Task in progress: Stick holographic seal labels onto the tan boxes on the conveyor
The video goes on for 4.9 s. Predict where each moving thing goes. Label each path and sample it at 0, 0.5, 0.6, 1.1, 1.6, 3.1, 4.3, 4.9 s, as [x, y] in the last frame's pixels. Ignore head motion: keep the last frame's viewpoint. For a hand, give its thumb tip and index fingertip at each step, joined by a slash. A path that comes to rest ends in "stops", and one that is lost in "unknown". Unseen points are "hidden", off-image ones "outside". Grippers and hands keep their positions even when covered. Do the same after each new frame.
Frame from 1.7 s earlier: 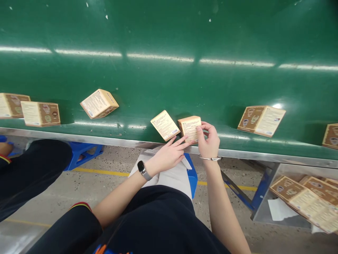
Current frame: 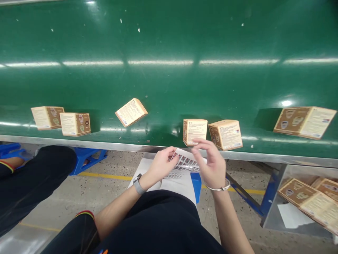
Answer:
holographic label sheet: [185, 161] [207, 165] [210, 165] [225, 164] [244, 182] outside [213, 178] [224, 150]
tan printed box: [195, 132] [222, 130] [226, 131] [240, 132] outside stops
tan printed box: [132, 112] [132, 112] [132, 112] [132, 112] [132, 112] [132, 112] [223, 115] [259, 118]
left hand: [179, 156]/[179, 160] [205, 160]/[203, 166] [208, 160]/[205, 166] [225, 161]/[222, 167] [224, 156]/[214, 147] outside/[216, 234] [229, 153]/[227, 158] [248, 147]/[241, 151]
right hand: [194, 148]/[193, 149] [225, 129]/[222, 132] [228, 130]/[224, 132] [247, 128]/[248, 126] [273, 189]/[257, 161] unknown

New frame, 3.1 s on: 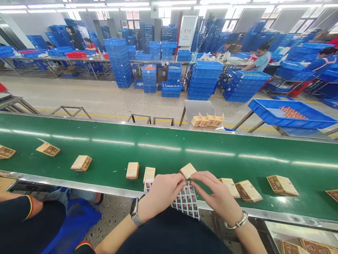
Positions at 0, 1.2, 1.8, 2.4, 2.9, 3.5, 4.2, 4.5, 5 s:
holographic label sheet: [182, 200] [201, 215] [208, 200] [205, 199] [219, 195] [216, 203] [201, 206] [204, 207] [205, 206]
tan printed box: [188, 171] [202, 171] [216, 171] [217, 170] [230, 164] stops
tan printed box: [149, 175] [149, 175] [149, 175] [149, 175] [149, 175] [149, 175] [208, 177] [210, 175] [212, 175]
left hand: [184, 182]/[183, 185] [207, 196]/[207, 200] [222, 196]/[220, 202] [224, 197]/[222, 202] [227, 191]/[228, 197] [216, 194]/[218, 199] [212, 209]/[210, 211] [214, 210]/[213, 212] [219, 209]/[217, 212]
right hand: [194, 182]/[189, 180] [207, 173]/[209, 167] [222, 173]/[222, 175] [223, 172]/[224, 175] [232, 171]/[232, 170] [222, 190]/[218, 190] [215, 182]/[215, 186] [216, 181]/[216, 184] [219, 179]/[228, 177]

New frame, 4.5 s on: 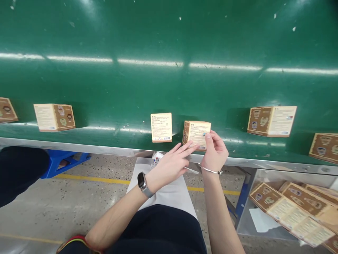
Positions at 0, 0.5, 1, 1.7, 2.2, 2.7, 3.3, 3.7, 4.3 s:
holographic label sheet: [174, 164] [176, 163] [183, 186] [177, 174] [191, 166] [196, 167] [169, 180] [142, 183] [143, 160]
tan printed box: [196, 135] [202, 134] [264, 137] stops
tan printed box: [162, 127] [162, 127] [162, 127] [162, 127] [204, 129] [210, 129] [233, 134] stops
tan printed box: [54, 117] [54, 117] [54, 117] [54, 117] [54, 117] [54, 117] [54, 117] [54, 117] [113, 125]
left hand: [187, 168]/[184, 171] [194, 169]/[189, 171] [184, 164]/[181, 163] [183, 162]/[179, 165] [191, 163]/[184, 167] [197, 163]/[190, 168] [171, 159]/[171, 161] [143, 157]/[145, 160] [139, 155]/[137, 160]
right hand: [207, 134]/[205, 135] [213, 131]/[233, 127] [192, 163]/[188, 157] [216, 141]/[213, 142] [214, 129]/[213, 132] [233, 125]/[246, 124] [181, 156]/[174, 152] [157, 151]/[155, 153] [150, 124]/[155, 126]

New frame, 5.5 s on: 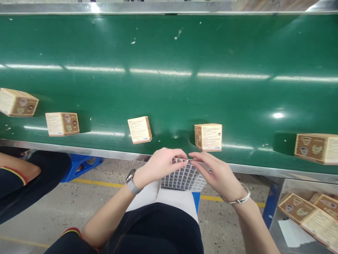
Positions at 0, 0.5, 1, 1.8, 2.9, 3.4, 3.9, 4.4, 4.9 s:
holographic label sheet: [184, 176] [172, 162] [167, 162] [165, 162] [145, 181] [137, 160] [132, 160] [133, 160] [157, 166]
tan printed box: [139, 130] [139, 130] [165, 130] [273, 143] stops
tan printed box: [62, 123] [62, 123] [62, 123] [62, 123] [62, 123] [62, 123] [107, 127] [133, 128] [164, 131]
left hand: [185, 162]/[187, 163] [170, 155]/[171, 159] [162, 160]/[160, 163] [165, 158]/[166, 161] [139, 157]/[142, 165] [135, 155]/[139, 160] [128, 159]/[128, 161] [131, 159]/[132, 164] [156, 166]/[156, 170]
right hand: [194, 162]/[188, 158] [183, 158]/[178, 159] [170, 128]/[172, 130] [189, 130]/[187, 127] [149, 155]/[150, 158] [144, 152]/[141, 154] [125, 126]/[130, 129] [129, 126]/[135, 128] [157, 130]/[162, 130]

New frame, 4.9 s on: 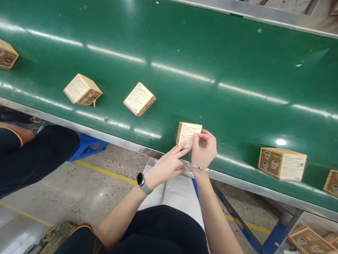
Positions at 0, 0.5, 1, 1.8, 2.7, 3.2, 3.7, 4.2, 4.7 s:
holographic label sheet: [185, 170] [184, 163] [172, 159] [160, 157] [160, 157] [233, 196] outside outside outside
tan printed box: [189, 135] [228, 147] stops
tan printed box: [139, 99] [139, 99] [139, 99] [162, 110] [173, 114] [189, 100] stops
left hand: [184, 169]/[183, 173] [181, 156]/[181, 161] [170, 150]/[169, 156] [162, 142]/[161, 147] [166, 143]/[163, 148] [215, 183]/[208, 186] outside outside outside
right hand: [195, 134]/[198, 135] [193, 161]/[188, 154] [180, 154]/[176, 156] [171, 106]/[172, 110] [179, 107]/[190, 104] unknown

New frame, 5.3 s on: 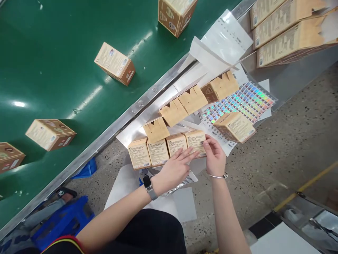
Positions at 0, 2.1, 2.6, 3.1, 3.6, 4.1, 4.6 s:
holographic label sheet: [181, 182] [37, 223] outside outside outside outside [3, 219]
tan printed box: [196, 143] [105, 137] outside stops
left hand: [189, 171]/[186, 174] [23, 189]/[43, 197] outside outside outside outside outside/[12, 214]
right hand: [204, 142]/[203, 144] [124, 145]/[82, 122] outside outside outside outside outside

